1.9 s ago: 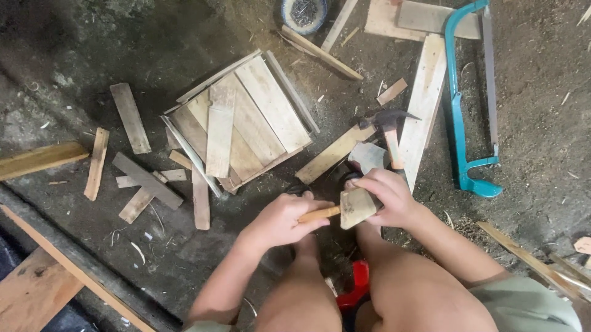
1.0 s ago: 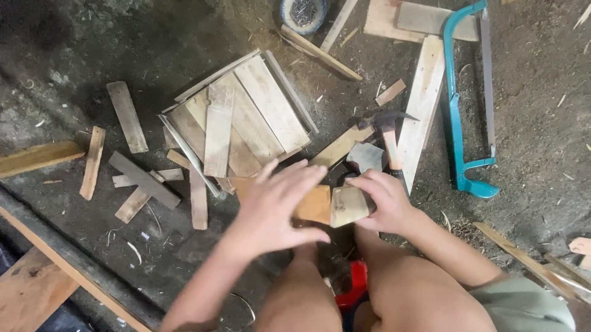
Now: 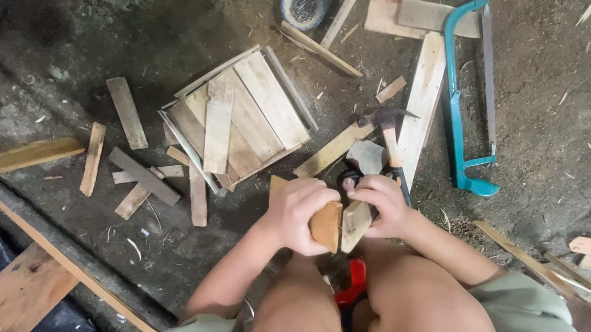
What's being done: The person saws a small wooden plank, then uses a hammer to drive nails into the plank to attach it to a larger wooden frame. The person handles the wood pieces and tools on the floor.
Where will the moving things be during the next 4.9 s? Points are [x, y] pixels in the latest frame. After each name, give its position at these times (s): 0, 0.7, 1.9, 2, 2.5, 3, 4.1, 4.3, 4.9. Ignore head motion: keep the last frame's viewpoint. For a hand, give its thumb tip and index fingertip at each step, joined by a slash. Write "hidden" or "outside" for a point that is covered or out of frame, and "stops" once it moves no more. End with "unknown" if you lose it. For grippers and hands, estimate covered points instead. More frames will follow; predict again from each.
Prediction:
orange-brown wooden plank: [316, 216] [278, 197] [239, 150] [244, 147] stops
short pale weathered plank: [356, 224] [388, 188] [354, 176] [352, 176] [346, 181] [353, 174] [287, 141] [286, 147] [303, 151]
left hand: [335, 232]/[341, 203] [295, 190]/[281, 164] [295, 147]/[277, 110] [304, 144]/[288, 116] [329, 177]/[332, 178] [326, 179]/[322, 164] [294, 176]/[267, 146] [275, 167]/[265, 152] [295, 164]/[296, 160]
right hand: [343, 214]/[348, 192] [367, 190]/[374, 165] [347, 193]/[346, 162] [346, 193]/[346, 161] [349, 197]/[346, 162] [343, 193]/[348, 158] [387, 156]/[398, 149] [389, 156]/[400, 150] [344, 181]/[344, 166]

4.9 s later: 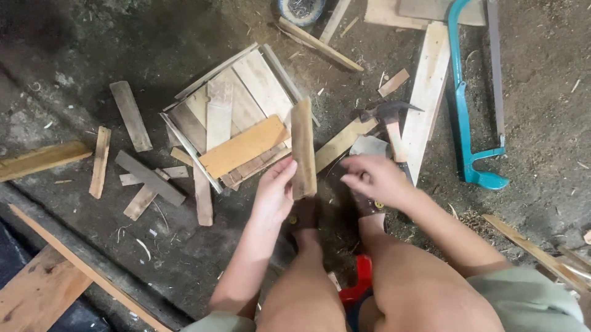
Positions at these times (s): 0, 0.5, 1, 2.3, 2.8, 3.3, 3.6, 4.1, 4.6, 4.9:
short pale weathered plank: [303, 148] [330, 165] [337, 187] [336, 195] [333, 191] [323, 172] [304, 155] [286, 145] [283, 138] [286, 139]
claw hammer: [395, 140] [395, 140] [395, 140] [395, 140] [395, 140] [395, 140] [397, 140] [398, 140] [392, 134] [369, 132]
left hand: [294, 162]/[296, 158] [315, 172]/[318, 172] [309, 174]/[309, 153] [338, 203]/[333, 184] [334, 194]/[325, 176] [338, 198]/[303, 153] [302, 176]/[283, 141] [275, 148]/[268, 146] [275, 143]/[268, 137] [278, 143]/[269, 139]
right hand: [344, 177]/[345, 162] [329, 204]/[334, 173] [348, 179]/[341, 170] [341, 198]/[333, 187] [339, 198]/[333, 182] [339, 164]/[341, 159] [378, 156]/[392, 135] [393, 159]/[404, 150] [415, 144]/[405, 133] [385, 134]/[380, 145]

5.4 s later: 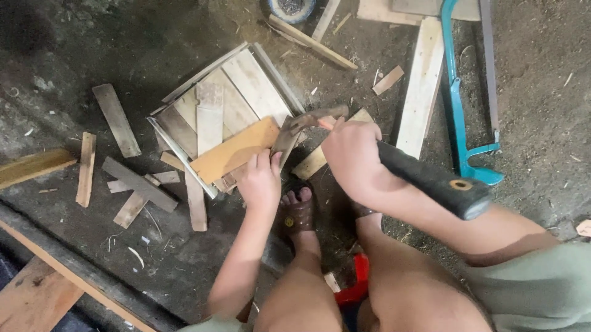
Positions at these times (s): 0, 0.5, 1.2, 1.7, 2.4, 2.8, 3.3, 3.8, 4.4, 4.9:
short pale weathered plank: [284, 145] [284, 144] [289, 144] [289, 144] [289, 145] [290, 146] [287, 145] [269, 153] stops
claw hammer: [344, 130] [345, 130] [342, 131] [339, 134] [337, 136] [339, 135] [332, 145] [374, 138] [353, 138] [351, 138]
left hand: [280, 152]/[269, 152] [283, 151]/[269, 153] [294, 159]/[279, 159] [292, 159]/[279, 159] [292, 160]/[279, 158] [294, 160]/[279, 159] [291, 160]/[275, 156] [281, 154]/[278, 154] [284, 155]/[283, 141] [284, 154]/[284, 141]
right hand: [354, 137]/[345, 127] [361, 161]/[348, 123] [358, 145]/[348, 137] [355, 149]/[340, 131] [353, 162]/[347, 144] [352, 174]/[350, 138] [347, 158]/[344, 154] [402, 142]/[389, 130] [366, 163]/[367, 155] [365, 171]/[369, 158]

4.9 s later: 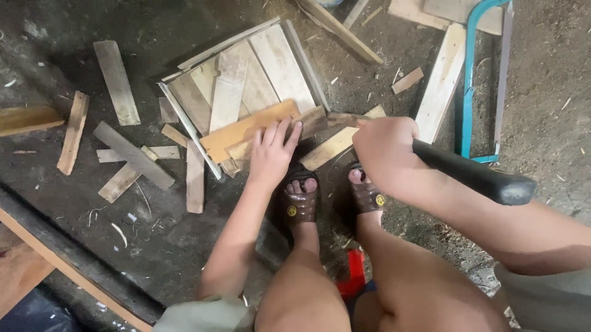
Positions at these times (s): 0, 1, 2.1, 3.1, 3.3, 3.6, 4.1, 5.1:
claw hammer: [371, 129] [353, 125] [405, 107] [366, 123] [374, 118] [366, 122] [369, 120] [384, 108]
left hand: [297, 137]/[300, 124] [289, 137]/[295, 123] [293, 145]/[292, 121] [296, 134]/[288, 113] stops
right hand: [378, 164]/[384, 151] [354, 159]/[360, 145] [412, 123]/[418, 127] [370, 135]/[368, 147] [377, 131]/[375, 143] [370, 134]/[372, 148] [374, 132]/[373, 144] [385, 124]/[383, 136]

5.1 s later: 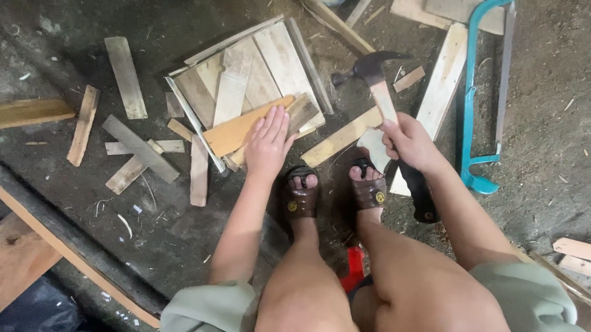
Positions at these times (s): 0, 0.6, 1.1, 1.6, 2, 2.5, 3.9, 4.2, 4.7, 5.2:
short pale weathered plank: [283, 124] [284, 124] [283, 124] [288, 119] [297, 115] [299, 118] [299, 126] [301, 124] [302, 127] [322, 138]
claw hammer: [385, 105] [363, 120] [379, 115] [376, 117] [374, 119] [374, 122] [366, 148] [379, 140] [389, 141] [389, 140]
left hand: [296, 131]/[288, 112] [295, 131]/[288, 111] [290, 134]/[288, 112] [285, 127]/[288, 111] [288, 122]/[281, 107] [309, 128]/[278, 125] [313, 139]/[278, 133] [313, 138]/[280, 135] [318, 143]/[285, 141] [332, 157]/[306, 147]
right hand: [387, 120]/[384, 132] [367, 134]/[366, 141] [380, 126]/[377, 140] [378, 129]/[375, 141] [377, 132]/[375, 142] [377, 135]/[374, 145] [367, 156]/[375, 151] [377, 155]/[385, 149] [383, 157]/[389, 150] [385, 156]/[390, 151]

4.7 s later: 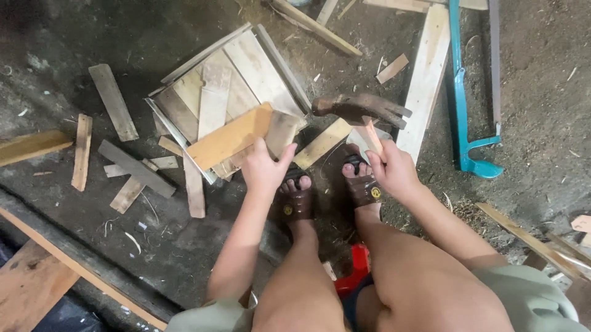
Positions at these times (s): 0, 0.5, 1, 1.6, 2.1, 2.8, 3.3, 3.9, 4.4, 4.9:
short pale weathered plank: [282, 134] [306, 143] [304, 138] [298, 136] [237, 128] [240, 147] [234, 140] [238, 141] stops
claw hammer: [373, 138] [374, 137] [384, 148] [386, 147] [385, 148] [372, 152] [365, 155] [359, 155] [300, 143] [320, 144]
left hand: [299, 149]/[267, 149] [317, 160]/[291, 153] [311, 159]/[290, 154] [305, 159]/[284, 150] [256, 138]/[217, 124] [255, 159]/[224, 134] [253, 150]/[220, 128] stops
right hand: [369, 155]/[375, 148] [371, 154]/[377, 148] [380, 163]/[385, 154] [383, 162]/[390, 153] [382, 163]/[385, 156] [372, 170]/[375, 162] [367, 173]/[369, 163] [362, 171]/[364, 162] [311, 152]/[315, 145] [315, 150]/[313, 139]

